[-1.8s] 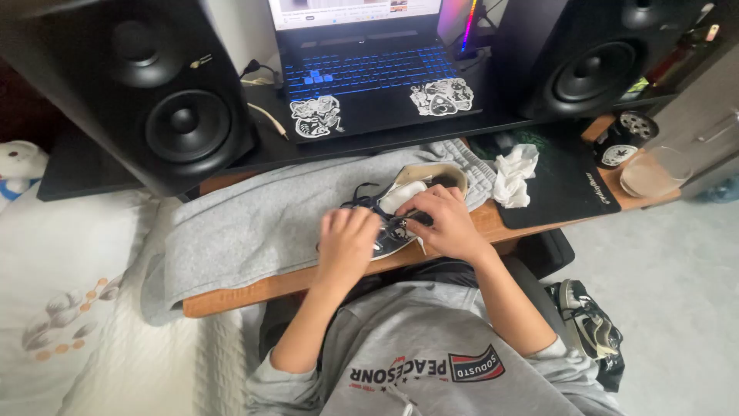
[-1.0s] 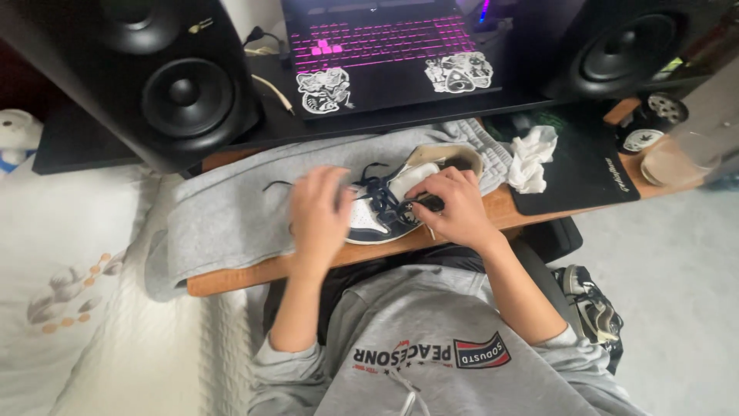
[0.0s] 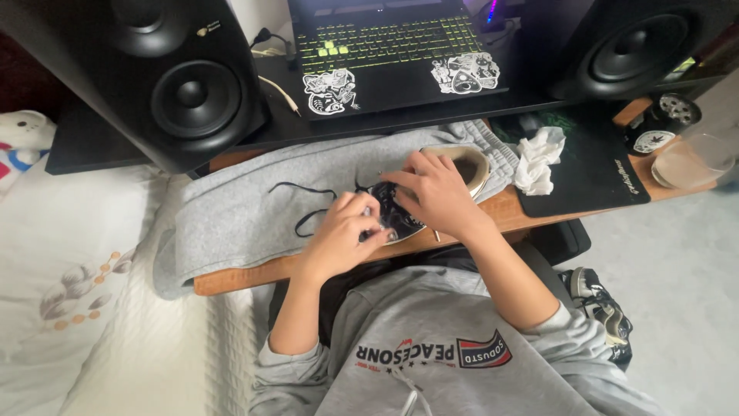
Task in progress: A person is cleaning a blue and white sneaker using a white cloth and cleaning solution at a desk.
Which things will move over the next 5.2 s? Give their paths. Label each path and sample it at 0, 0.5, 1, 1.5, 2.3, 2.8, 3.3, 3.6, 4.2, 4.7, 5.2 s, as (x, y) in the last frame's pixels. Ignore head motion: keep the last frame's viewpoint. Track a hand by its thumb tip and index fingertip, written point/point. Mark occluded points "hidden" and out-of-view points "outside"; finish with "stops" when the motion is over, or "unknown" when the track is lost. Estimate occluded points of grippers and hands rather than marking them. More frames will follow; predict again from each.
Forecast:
navy shoelace: (379, 202) (378, 201) (384, 203) (415, 183) (413, 198) (386, 193) (386, 193) (381, 193) (376, 192) (367, 191) (375, 192)
left hand: (387, 234)/(372, 238) (377, 204)/(374, 201) (399, 218)/(396, 219) (375, 196)/(387, 186) (372, 208)/(380, 200) (372, 208)/(368, 210) (378, 214)/(374, 221) (374, 215)/(377, 216) (371, 196)/(367, 199) (322, 189)/(312, 166) (370, 187)/(373, 187)
right hand: (399, 192)/(391, 180) (398, 184)/(398, 181) (397, 216)/(399, 205) (527, 141)/(512, 158) (501, 150)/(510, 167) (398, 183)/(399, 170) (399, 183)/(400, 175) stops

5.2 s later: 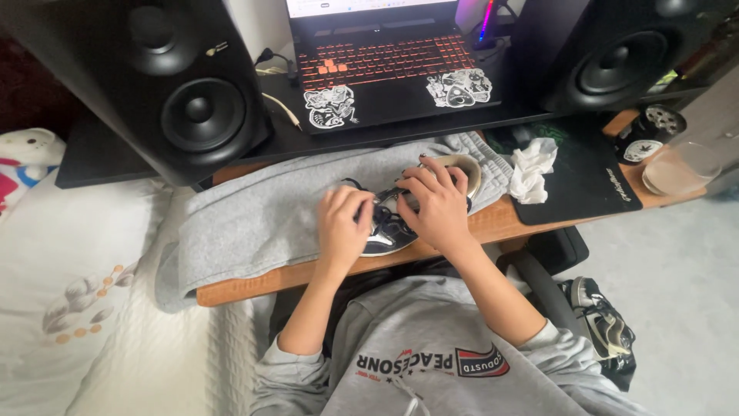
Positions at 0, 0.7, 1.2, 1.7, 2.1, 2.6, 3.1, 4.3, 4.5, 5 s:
navy shoelace: (374, 203) (368, 202) (340, 218) (365, 207) (377, 209) (378, 205) (367, 201) (368, 205) stops
left hand: (370, 199)/(373, 199) (380, 200)/(377, 196) (257, 183)/(247, 182) (384, 213)/(384, 211) (386, 209)/(373, 212) (395, 216)/(388, 214) (401, 225)/(390, 220) (414, 244)/(398, 245) (400, 237)/(380, 243) (411, 248)/(397, 250)
right hand: (401, 193)/(403, 188) (401, 196)/(402, 188) (399, 194)/(397, 184) (418, 197)/(400, 178) (402, 219)/(396, 211) (401, 204)/(407, 202) (400, 207)/(404, 183) (407, 216)/(398, 198) stops

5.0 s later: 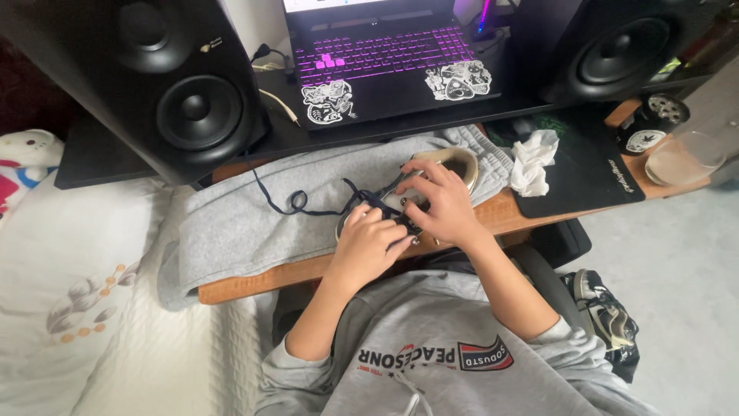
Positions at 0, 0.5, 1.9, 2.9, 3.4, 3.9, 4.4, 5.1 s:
navy shoelace: (369, 202) (369, 204) (369, 205) (368, 192) (357, 190) (365, 199) (369, 207) (368, 191)
left hand: (411, 240)/(397, 242) (414, 237)/(399, 240) (402, 237)/(399, 231) (389, 216)/(380, 222) (339, 217)/(333, 234) (360, 248)/(372, 244) (337, 240)/(321, 244) (386, 206)/(383, 204)
right hand: (407, 204)/(400, 194) (406, 199)/(403, 194) (407, 219)/(407, 208) (400, 207)/(406, 201) (398, 201)/(404, 196) stops

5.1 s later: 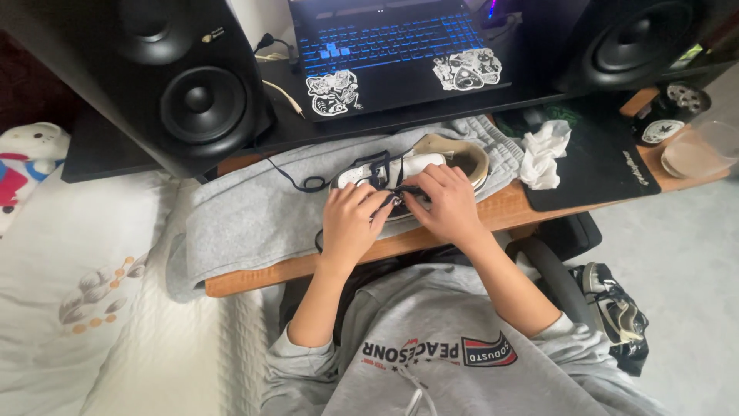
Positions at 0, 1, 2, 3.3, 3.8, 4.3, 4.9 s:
navy shoelace: (374, 185) (374, 191) (371, 177) (368, 191) (367, 192) (361, 195) (358, 193)
left hand: (392, 200)/(389, 198) (373, 254)/(357, 258) (382, 196)/(379, 185) (380, 201)/(363, 204) (378, 203)/(363, 208) (374, 202)/(361, 204) (367, 198)/(356, 192)

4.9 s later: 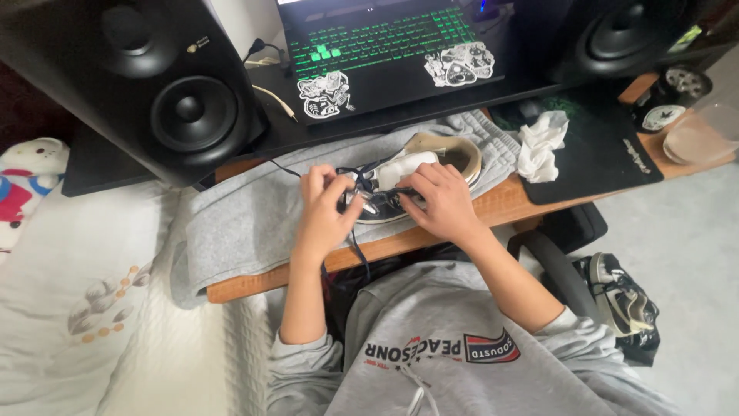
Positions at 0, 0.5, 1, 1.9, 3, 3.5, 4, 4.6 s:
navy shoelace: (353, 194) (360, 195) (345, 203) (348, 216) (363, 204) (354, 214) (363, 205) (361, 214)
left hand: (362, 198)/(351, 193) (375, 201)/(364, 192) (333, 204)/(331, 206) (320, 252)/(315, 250) (368, 218)/(367, 227) (326, 204)/(324, 186) (368, 219)/(370, 221) (348, 211)/(341, 209)

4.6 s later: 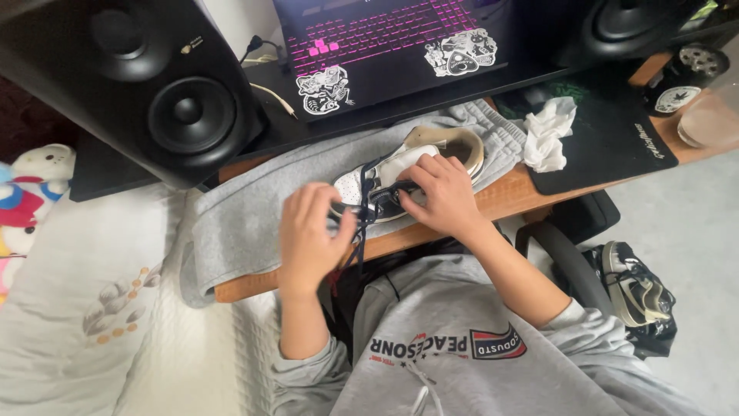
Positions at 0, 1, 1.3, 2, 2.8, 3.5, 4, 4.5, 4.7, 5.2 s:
navy and white sneaker: (405, 176) (401, 175) (402, 176) (401, 175) (400, 181) (398, 182) (399, 202) stops
navy shoelace: (361, 210) (366, 203) (362, 214) (357, 217) (345, 199) (354, 202) (338, 221) (357, 225) stops
left hand: (348, 208)/(341, 205) (406, 226)/(399, 236) (356, 201)/(356, 205) (362, 184)/(345, 182) (314, 170)/(316, 169) (349, 178)/(358, 174) (319, 183)/(315, 159) (369, 195)/(367, 197) (364, 205)/(363, 207) (360, 203)/(357, 209)
right hand: (397, 192)/(405, 181) (396, 191)/(404, 181) (399, 192)/(405, 181) (397, 191)/(402, 180) (394, 199)/(401, 188) (392, 204)/(407, 198) (398, 203)/(426, 211) stops

